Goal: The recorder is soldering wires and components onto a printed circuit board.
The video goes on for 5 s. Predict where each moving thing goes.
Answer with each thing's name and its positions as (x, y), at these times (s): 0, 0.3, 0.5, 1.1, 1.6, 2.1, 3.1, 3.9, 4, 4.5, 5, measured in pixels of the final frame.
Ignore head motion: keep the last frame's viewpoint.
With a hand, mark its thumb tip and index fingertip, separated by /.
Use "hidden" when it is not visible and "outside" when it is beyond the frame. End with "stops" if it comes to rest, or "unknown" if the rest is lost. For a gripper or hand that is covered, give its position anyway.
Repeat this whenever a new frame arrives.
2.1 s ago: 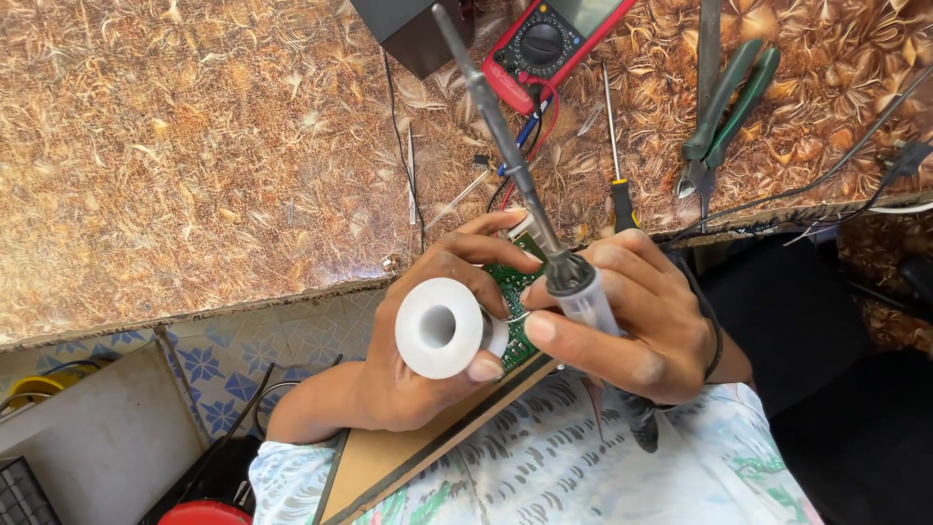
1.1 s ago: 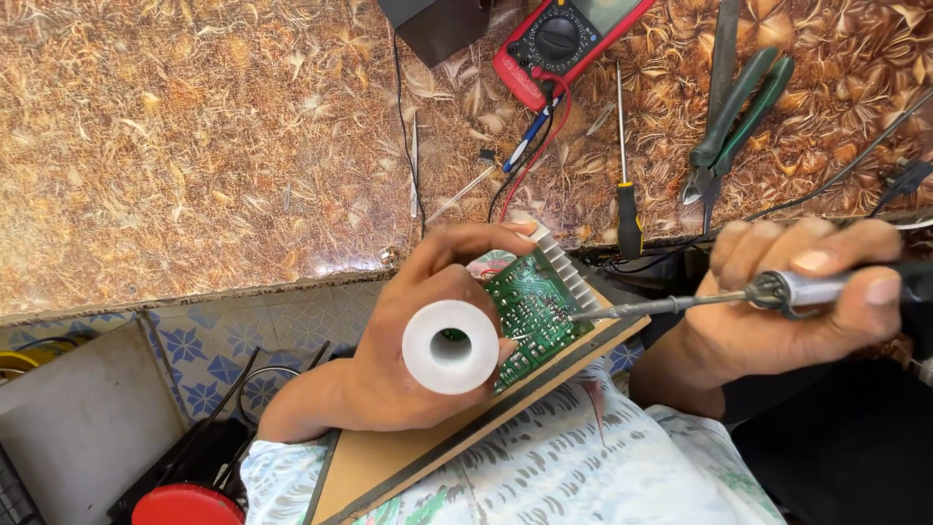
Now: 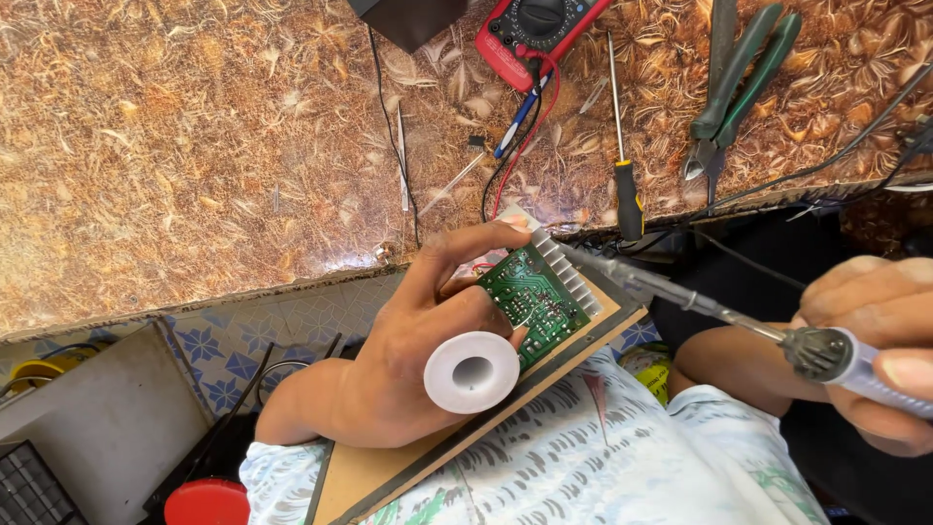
soldering iron: (813, 351) (814, 341) (814, 335) (831, 350) (802, 359) (768, 376) (743, 377) (724, 372) (724, 372) (717, 379) (715, 380)
white solder wire spool: (471, 373) (466, 378) (471, 375) (465, 374) (463, 378) (461, 373) (457, 369) (452, 367) stops

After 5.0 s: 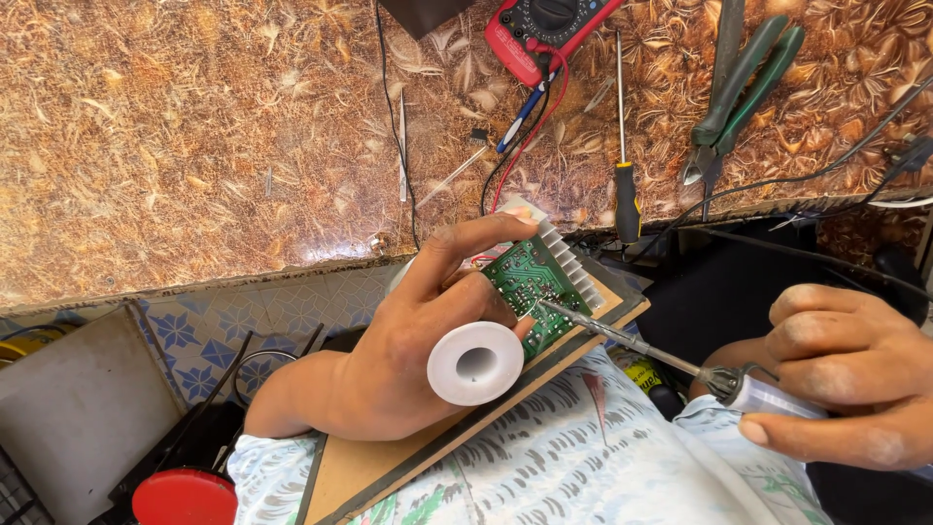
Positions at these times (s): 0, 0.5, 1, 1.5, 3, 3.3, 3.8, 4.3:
soldering iron: (722, 384) (721, 383) (720, 383) (728, 390) (732, 232) (751, 203) (822, 188) (779, 282)
white solder wire spool: (475, 363) (478, 361) (474, 358) (462, 355) (387, 89) (374, 95) (349, 106) (349, 106)
green circuit board with heat sink on a wooden panel: (525, 309) (527, 307) (525, 307) (525, 310) (547, 292) (551, 283) (565, 297) (535, 324)
left hand: (525, 335)/(496, 331) (528, 332)/(496, 330) (527, 333)/(500, 323) (530, 336)/(493, 307) (421, 94)/(369, 47) (420, 174)/(411, 98) (541, 279)/(575, 226) (498, 283)/(541, 245)
right hand: (744, 445)/(761, 431) (744, 442)/(760, 430) (748, 448)/(756, 429) (743, 443)/(765, 432) (724, 345)/(769, 289) (762, 290)/(800, 245) (816, 317)/(847, 260) (656, 390)/(774, 370)

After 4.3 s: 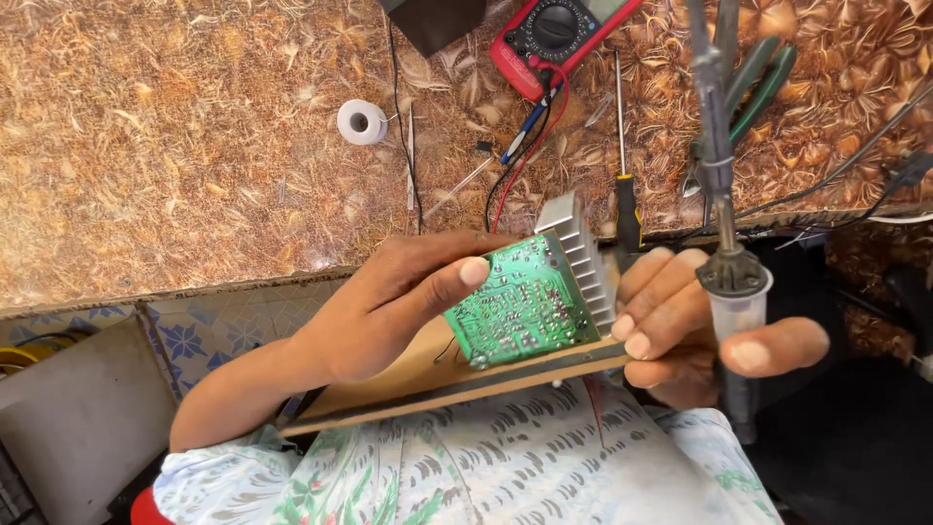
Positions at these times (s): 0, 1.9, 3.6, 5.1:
soldering iron: (732, 270) (840, 504) (763, 465) (852, 508)
green circuit board with heat sink on a wooden panel: (513, 309) (498, 331) stops
left hand: (479, 268)/(524, 242) (516, 335)/(505, 277) (511, 339)/(504, 280) (513, 331)/(504, 276)
right hand: (626, 376)/(728, 349) outside (810, 504)/(820, 490) outside

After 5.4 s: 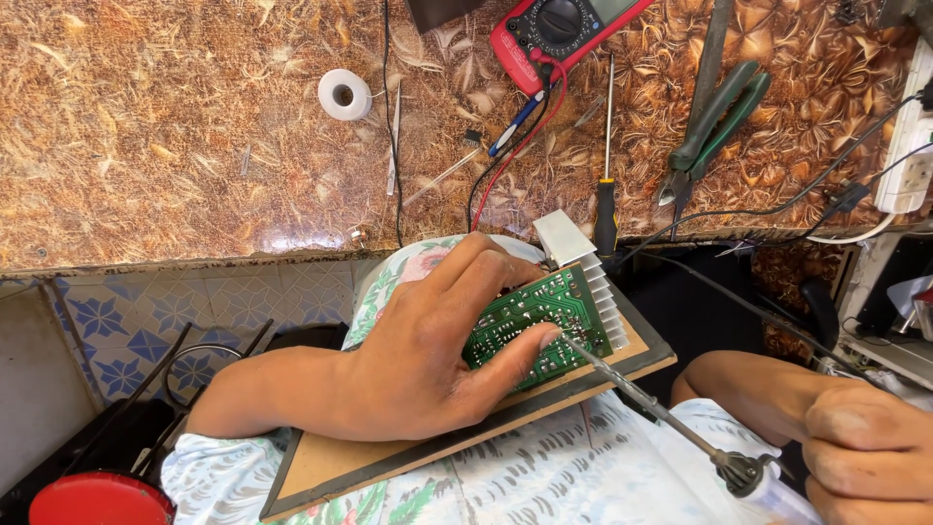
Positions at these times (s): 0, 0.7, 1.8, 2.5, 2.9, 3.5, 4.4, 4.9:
soldering iron: (739, 472) (738, 469) (736, 468) (741, 469) (736, 468) (736, 464) (809, 414) (818, 441)
right hand: (897, 459)/(891, 456) (896, 473)/(889, 468) (885, 492)/(879, 486) (850, 488)/(845, 479) (843, 484)/(840, 475) (855, 474)/(856, 466) (815, 489)/(822, 472) (877, 524)/(856, 459)

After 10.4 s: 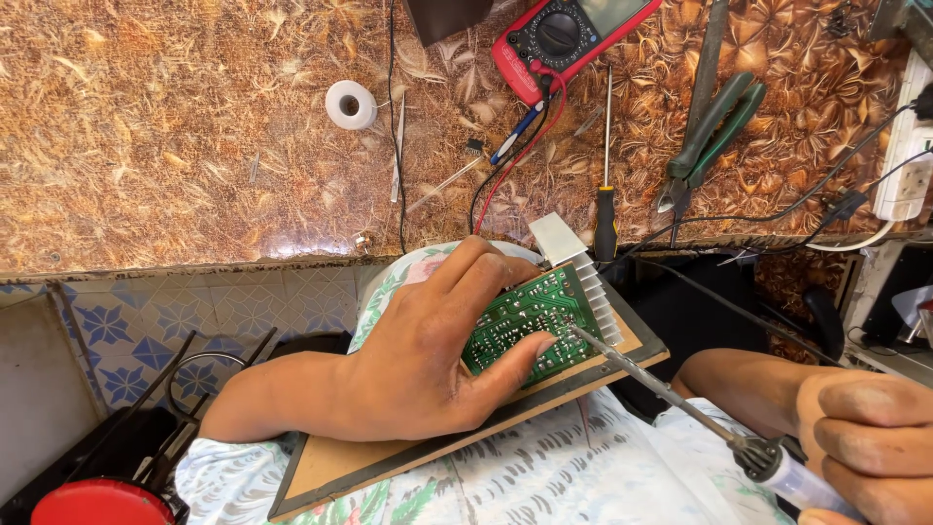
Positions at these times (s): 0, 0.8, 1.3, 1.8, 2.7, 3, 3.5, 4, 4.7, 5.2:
soldering iron: (757, 456) (733, 450) (727, 452) (726, 451) (723, 447) (729, 450) (755, 445) (802, 413) (756, 484) (729, 474)
left hand: (541, 346)/(531, 280) (546, 335)/(530, 276) (545, 332)/(531, 279) (543, 333)/(529, 281) (541, 334)/(527, 282) (542, 333)/(528, 281) (540, 333)/(527, 274) (523, 323)/(528, 267) (523, 340)/(522, 267) (525, 338)/(518, 270)
right hand: (845, 490)/(852, 464) (774, 491)/(797, 497) (766, 481)/(803, 471) (771, 497)/(809, 474) (764, 479)/(790, 484) (763, 485)/(793, 473) (826, 486)/(825, 471) (887, 515)/(844, 450) (873, 432)/(873, 432) (857, 428)/(859, 437)

